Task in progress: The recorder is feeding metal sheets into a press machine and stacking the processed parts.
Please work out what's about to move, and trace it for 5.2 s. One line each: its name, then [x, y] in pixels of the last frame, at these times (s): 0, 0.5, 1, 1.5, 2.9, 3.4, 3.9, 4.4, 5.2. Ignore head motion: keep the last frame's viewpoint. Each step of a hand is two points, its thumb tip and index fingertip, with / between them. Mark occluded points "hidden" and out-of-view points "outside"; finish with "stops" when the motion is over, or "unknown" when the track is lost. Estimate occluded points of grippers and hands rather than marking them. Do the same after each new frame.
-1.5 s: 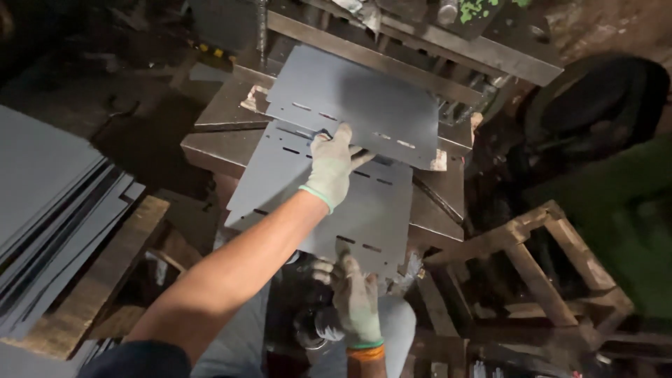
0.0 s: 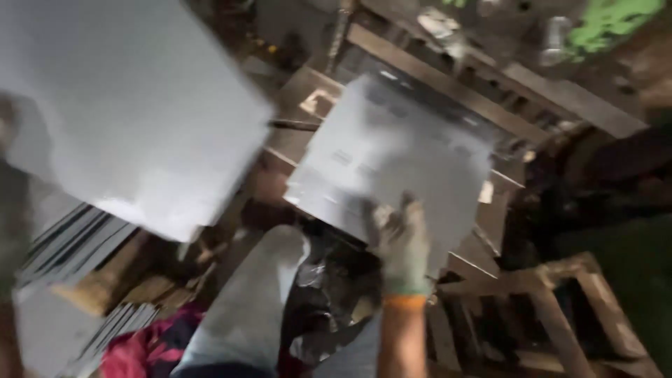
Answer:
slotted grey metal sheet: [404, 168] [373, 222] [362, 246] [361, 257] [434, 126] [394, 188] [410, 221] stops
grey metal sheet: [126, 110] [442, 138] [436, 135] [434, 144] [384, 272] [373, 284] [356, 301] [419, 159] [441, 140]
left hand: [105, 144]/[118, 137] [416, 150]/[405, 155] [418, 146]/[407, 151] [381, 188]/[366, 190] [417, 134]/[404, 139] [384, 197]/[382, 197] [356, 242]/[348, 223] [382, 152]/[377, 158] [419, 141]/[411, 149]
right hand: [407, 206]/[409, 194] [361, 286]/[380, 269] [374, 317]/[379, 295] [409, 312]/[404, 283] [379, 328]/[387, 309] unknown

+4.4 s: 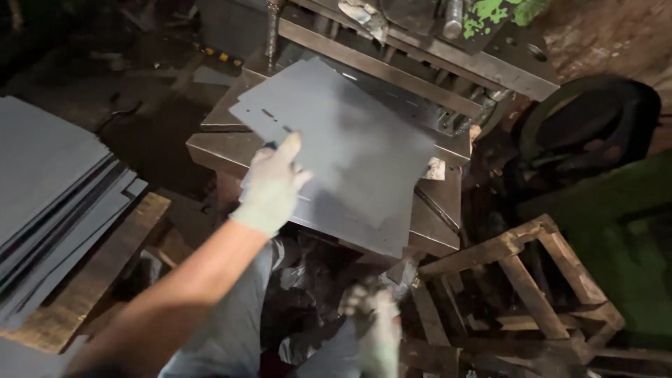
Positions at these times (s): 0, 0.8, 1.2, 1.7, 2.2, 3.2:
grey metal sheet: [334, 136] [357, 115] [356, 115] [338, 140] [328, 183] [328, 184]
stack of punched metal sheets: [336, 215] [336, 215] [336, 215] [336, 215] [336, 215] [326, 187]
left hand: [300, 137]/[299, 145] [339, 120]/[337, 130] [337, 126]/[337, 136] [212, 248]/[230, 251] [237, 249]/[250, 250] [271, 170]/[274, 177]
right hand: [387, 290]/[372, 281] [321, 306]/[306, 301] [359, 253]/[339, 250] [370, 183]/[365, 178] [343, 279]/[351, 244] [403, 217]/[401, 226]

